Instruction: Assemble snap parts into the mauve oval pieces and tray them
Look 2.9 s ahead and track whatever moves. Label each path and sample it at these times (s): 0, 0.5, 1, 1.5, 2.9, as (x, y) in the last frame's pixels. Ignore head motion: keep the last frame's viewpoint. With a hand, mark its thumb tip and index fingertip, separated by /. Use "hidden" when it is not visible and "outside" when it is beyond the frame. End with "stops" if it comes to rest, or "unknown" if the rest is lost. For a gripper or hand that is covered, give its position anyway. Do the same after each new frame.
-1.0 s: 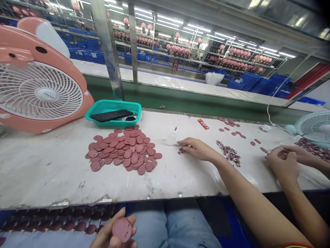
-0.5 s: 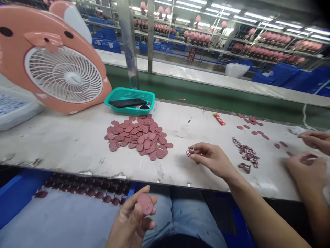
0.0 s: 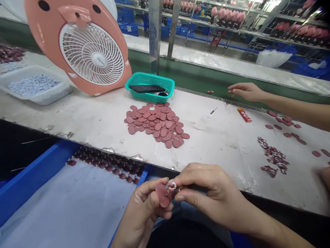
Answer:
mauve oval piece: (162, 195) (162, 195) (161, 196) (159, 198) (156, 217)
small brown and white snap part: (173, 188) (169, 194) (168, 197) (166, 202) (169, 236)
left hand: (160, 190)/(167, 184) (159, 189)/(165, 182) (159, 189)/(166, 184) (159, 194)/(162, 186) (169, 231)/(164, 203)
right hand: (175, 195)/(169, 190) (171, 198)/(164, 197) (173, 197)/(166, 202) (171, 203)/(163, 203) (177, 234)/(162, 220)

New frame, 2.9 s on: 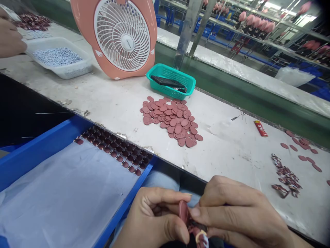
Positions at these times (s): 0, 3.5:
left hand: (203, 230)/(190, 200) (89, 131)/(81, 123)
right hand: (205, 235)/(189, 217) (215, 143)/(241, 132)

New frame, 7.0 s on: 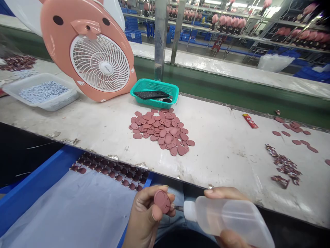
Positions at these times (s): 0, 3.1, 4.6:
mauve oval piece: (162, 201) hidden (174, 210)
small brown and white snap part: hidden (214, 164) (180, 212)
translucent glue bottle with needle tip: (227, 219) (204, 127) (204, 127)
right hand: (227, 231)/(214, 195) (215, 162)/(210, 162) (187, 215)/(182, 216)

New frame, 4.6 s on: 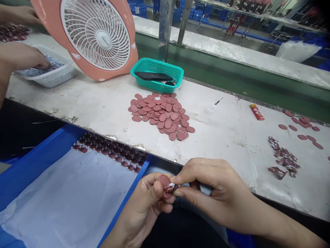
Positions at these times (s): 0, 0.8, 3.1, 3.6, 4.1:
mauve oval piece: (166, 186) (166, 197) (87, 156) (81, 155) (68, 154)
small brown and white snap part: (172, 187) (172, 206) (79, 158) hidden hidden
left hand: (162, 181)/(169, 187) (162, 209)/(168, 195) (86, 155)/(83, 154) (76, 147)/(70, 148) (136, 119)/(134, 118)
right hand: (179, 191)/(174, 191) (181, 212)/(169, 203) unknown

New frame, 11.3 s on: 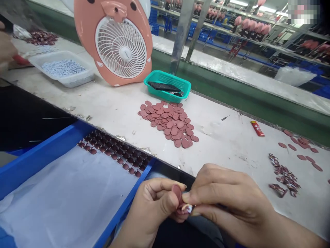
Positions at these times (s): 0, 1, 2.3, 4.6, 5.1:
mauve oval piece: (177, 196) (169, 191) (161, 184) (91, 153) (91, 153)
small brown and white snap part: (187, 208) (177, 196) (166, 187) (94, 153) (95, 154)
left hand: (181, 193)/(184, 191) (170, 181)/(179, 188) (155, 174)/(170, 181) (99, 152)/(94, 149) (100, 152)/(95, 150)
right hand: (192, 207)/(181, 204) (182, 198)/(170, 189) (172, 188)/(163, 185) unknown

